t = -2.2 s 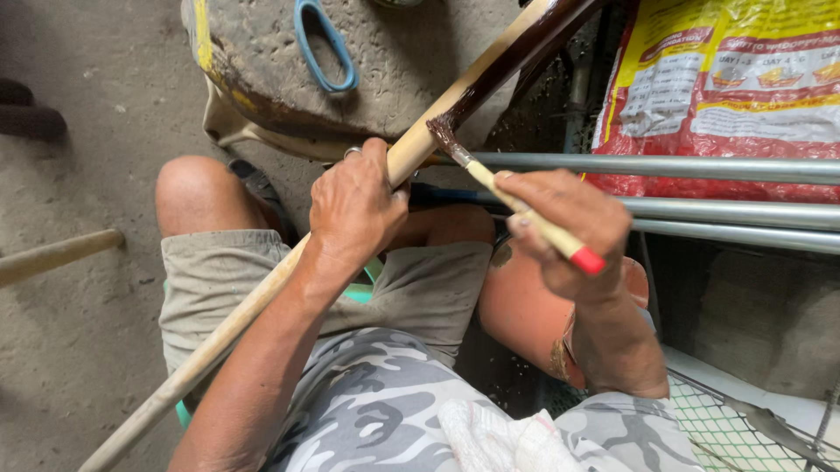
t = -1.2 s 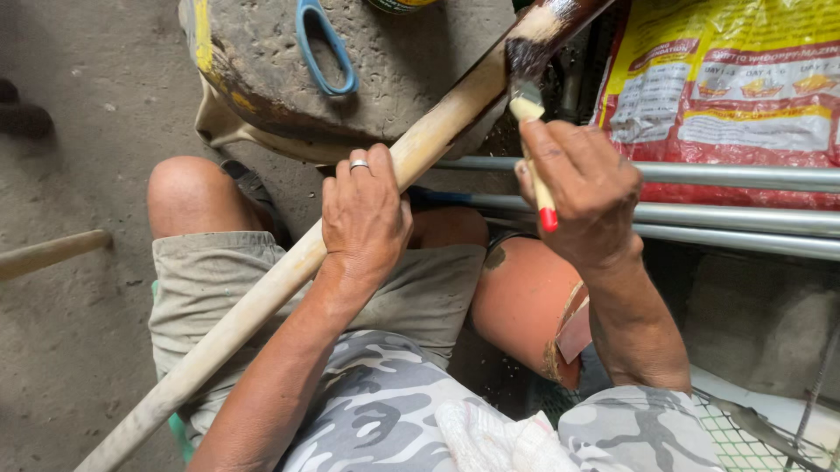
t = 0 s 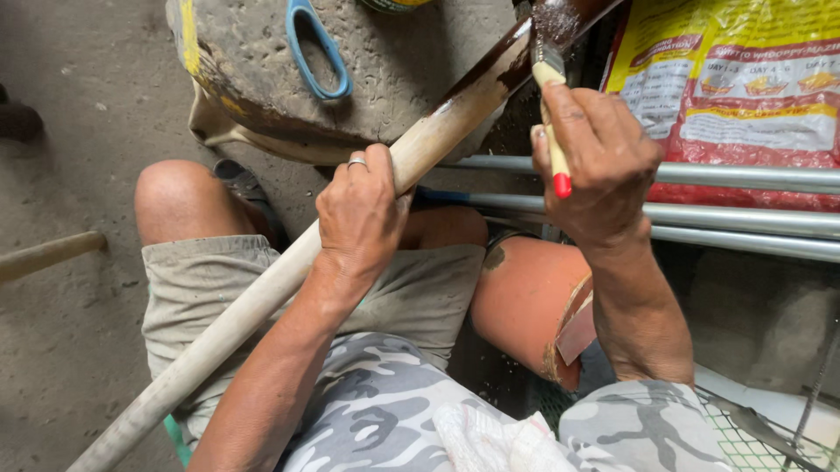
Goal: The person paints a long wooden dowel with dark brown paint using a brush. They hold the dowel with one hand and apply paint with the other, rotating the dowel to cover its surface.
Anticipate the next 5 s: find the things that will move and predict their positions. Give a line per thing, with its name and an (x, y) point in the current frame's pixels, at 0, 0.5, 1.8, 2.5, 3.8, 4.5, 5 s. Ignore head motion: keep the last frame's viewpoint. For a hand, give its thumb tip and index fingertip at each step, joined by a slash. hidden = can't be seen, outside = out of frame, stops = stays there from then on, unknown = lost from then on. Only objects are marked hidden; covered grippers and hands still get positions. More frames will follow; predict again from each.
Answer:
paintbrush with red-tipped cream handle: (553, 105) (567, 154) (524, 179) (523, 162) hidden (549, 182) (478, 224)
left hand: (406, 188)/(383, 167) (404, 190)/(379, 175) (386, 182)/(379, 171) (390, 185)/(379, 171) (397, 182)/(377, 160) (387, 180)/(378, 165) (386, 178)/(381, 164)
right hand: (542, 125)/(554, 86) (570, 168)/(565, 138) (529, 182)/(516, 154) (513, 175)/(522, 141) outside (550, 210)/(546, 167) (479, 244)/(481, 211)

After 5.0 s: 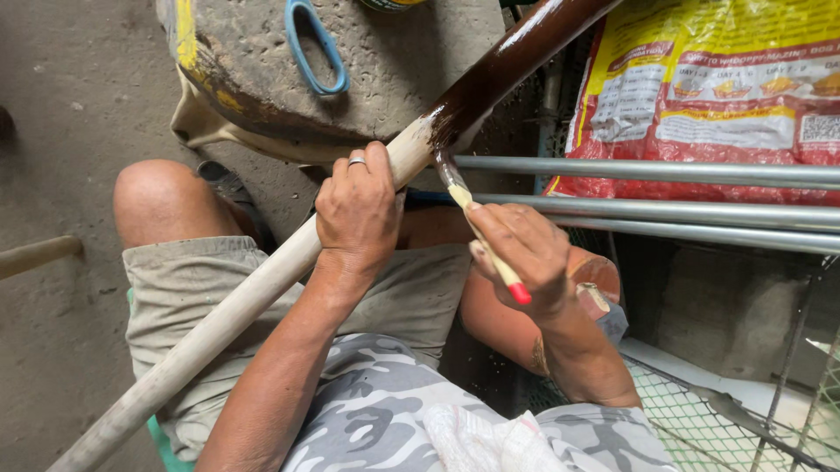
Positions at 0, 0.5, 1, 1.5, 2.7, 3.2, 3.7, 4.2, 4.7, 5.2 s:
long wooden dowel, partly painted brown: (402, 157) (402, 160) (391, 168) (394, 164) (394, 163) (382, 157) (377, 157) (376, 174) (373, 178) (364, 180)
paintbrush with red-tipped cream handle: (475, 220) (590, 114) (515, 151) (507, 158) (495, 180) (581, 130) (536, 154) (533, 211) (544, 171) (534, 207)
left hand: (383, 178)/(378, 164) (385, 182)/(380, 165) (366, 221)/(341, 193) (374, 202)/(353, 183) (373, 204)/(352, 181) (370, 201)/(348, 174) (381, 205)/(375, 177) (385, 223)/(380, 192) (388, 217)/(378, 176) (373, 217)/(374, 181)
right hand: (476, 240)/(478, 209) (588, 117)/(591, 91) (508, 166)/(516, 131) (497, 172)/(503, 137) (484, 191)/(492, 157) (586, 134)/(573, 111) (523, 175)/(545, 142) (533, 222)/(531, 193) (534, 193)/(559, 163) (531, 221)/(529, 195)

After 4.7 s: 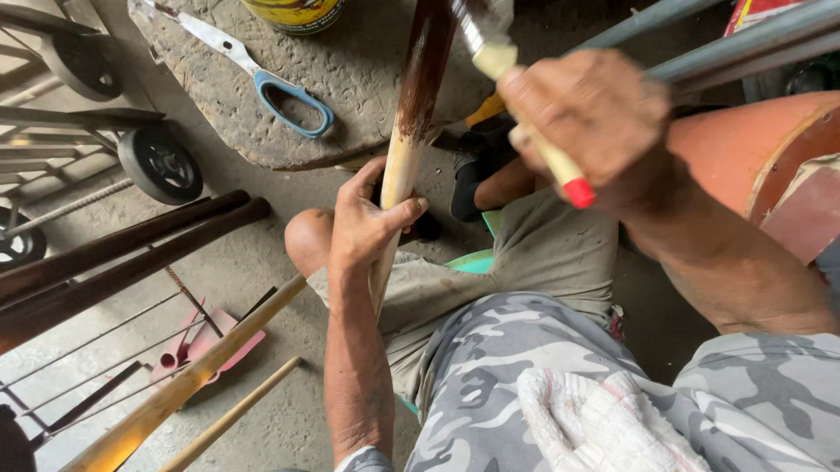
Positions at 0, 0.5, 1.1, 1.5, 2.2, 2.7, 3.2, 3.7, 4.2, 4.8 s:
long wooden dowel, partly painted brown: (400, 173) (395, 179) (396, 171) (392, 171) (394, 160) (390, 160) (391, 168) (394, 168) (398, 173) (396, 176)
paintbrush with red-tipped cream handle: (517, 98) (508, 158) (498, 109) (486, 203) (487, 106) (469, 188) (526, 27) (475, 187) (560, 21) (503, 105)
left hand: (424, 204)/(411, 164) (413, 208)/(410, 171) (409, 194)/(384, 158) (408, 192)/(381, 162) (417, 174)/(392, 163) (415, 178)/(392, 165) (415, 187)/(404, 175) (423, 186)/(395, 163) (421, 194)/(375, 165) (406, 196)/(383, 182)
right hand: (526, 128)/(523, 82) (509, 177)/(494, 148) (488, 132)/(487, 86) (491, 225)/(477, 189) (488, 130)/(477, 86) (477, 208)/(460, 177) (537, 34)/(522, 6) (478, 203)/(465, 177) (573, 25)/outside (507, 131)/(495, 90)

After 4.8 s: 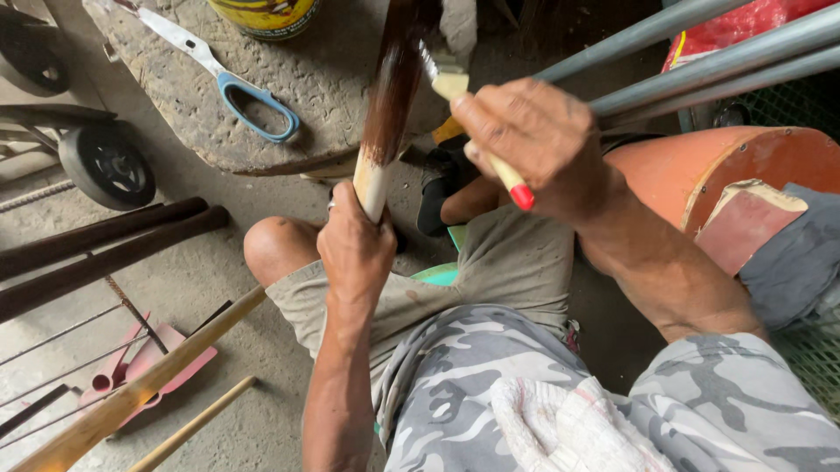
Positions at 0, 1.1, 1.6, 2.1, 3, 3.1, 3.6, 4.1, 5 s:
paintbrush with red-tipped cream handle: (470, 118) (443, 179) (458, 140) (477, 109) (519, 38) (462, 76) (461, 134) (432, 172) (435, 166)
left hand: (380, 207)/(357, 193) (387, 213)/(380, 192) (386, 218)/(379, 202) (386, 214)/(372, 192) (383, 217)/(374, 200) (384, 216)/(374, 198) (384, 218)/(376, 197) (383, 213)/(362, 185) (378, 213)/(347, 197)
right hand: (474, 142)/(462, 103) (441, 195)/(426, 161) (464, 158)/(447, 132) unknown

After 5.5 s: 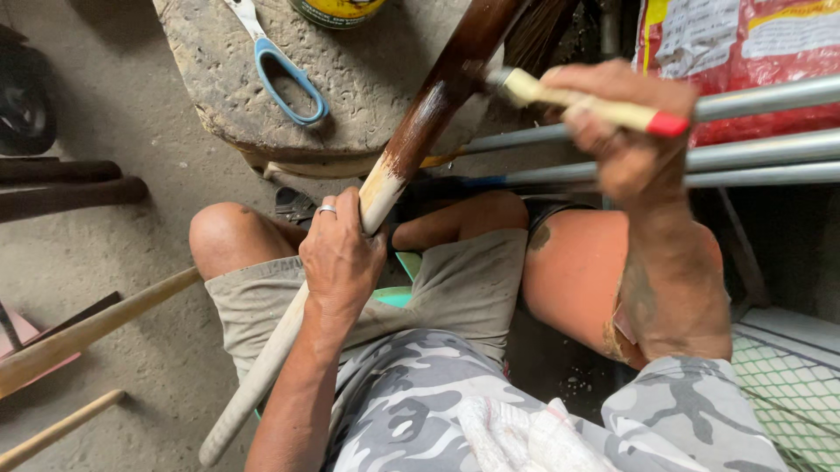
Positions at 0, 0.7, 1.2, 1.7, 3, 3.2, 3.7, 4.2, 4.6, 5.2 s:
long wooden dowel, partly painted brown: (378, 194) (376, 196) (380, 196) (381, 194) (383, 176) (384, 173) (394, 174) (396, 174) (394, 175) (398, 163)
paintbrush with red-tipped cream handle: (574, 100) (460, 240) outside (464, 237) (468, 183) (469, 212) (531, 89) (521, 144) (585, 65) (478, 199)
left hand: (382, 223)/(357, 195) (384, 219)/(358, 204) (384, 227)/(359, 207) (406, 234)/(386, 201) (390, 207)/(362, 189) (387, 204)/(361, 193) (377, 198)/(368, 198) (377, 205)/(365, 183) (381, 212)/(367, 175) (381, 200)/(373, 186)
right hand: (583, 98)/(558, 79) (467, 253)/(459, 222) outside (470, 255)/(458, 221) (469, 192)/(465, 159) (478, 223)/(468, 193) (532, 112)/(531, 71) (519, 150)/(504, 125) (590, 77)/(586, 42) (491, 209)/(480, 180)

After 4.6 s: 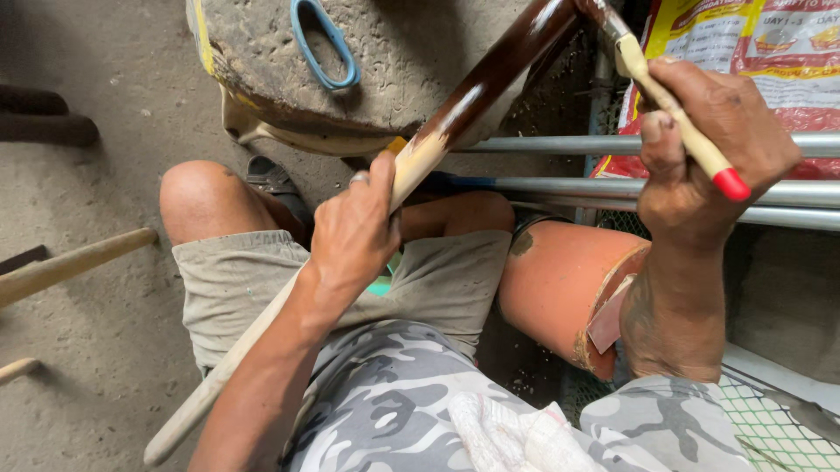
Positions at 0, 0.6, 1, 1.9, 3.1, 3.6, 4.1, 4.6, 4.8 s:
long wooden dowel, partly painted brown: (412, 165) (418, 154) (420, 159) (419, 164) (418, 175) (420, 144) (419, 146) stops
paintbrush with red-tipped cream handle: (659, 94) (519, 206) (677, 61) (663, 74) (702, 61) (633, 72) (521, 206) (721, 20) (592, 92)
left hand: (390, 201)/(385, 160) (391, 189)/(389, 172) (410, 199)/(389, 178) (412, 206)/(392, 177) (426, 212)/(397, 188) (421, 178)/(391, 157) (421, 178)/(392, 158) (434, 186)/(386, 168) (431, 181)/(392, 173)
right hand: (665, 108)/(662, 73) (530, 217)/(525, 186) (666, 73)/(667, 40) (654, 72)/(642, 47) (693, 69)/(682, 43) (628, 88)/(632, 54) (528, 214)/(524, 183) (700, 43)/(698, 10) (582, 114)/(596, 72)

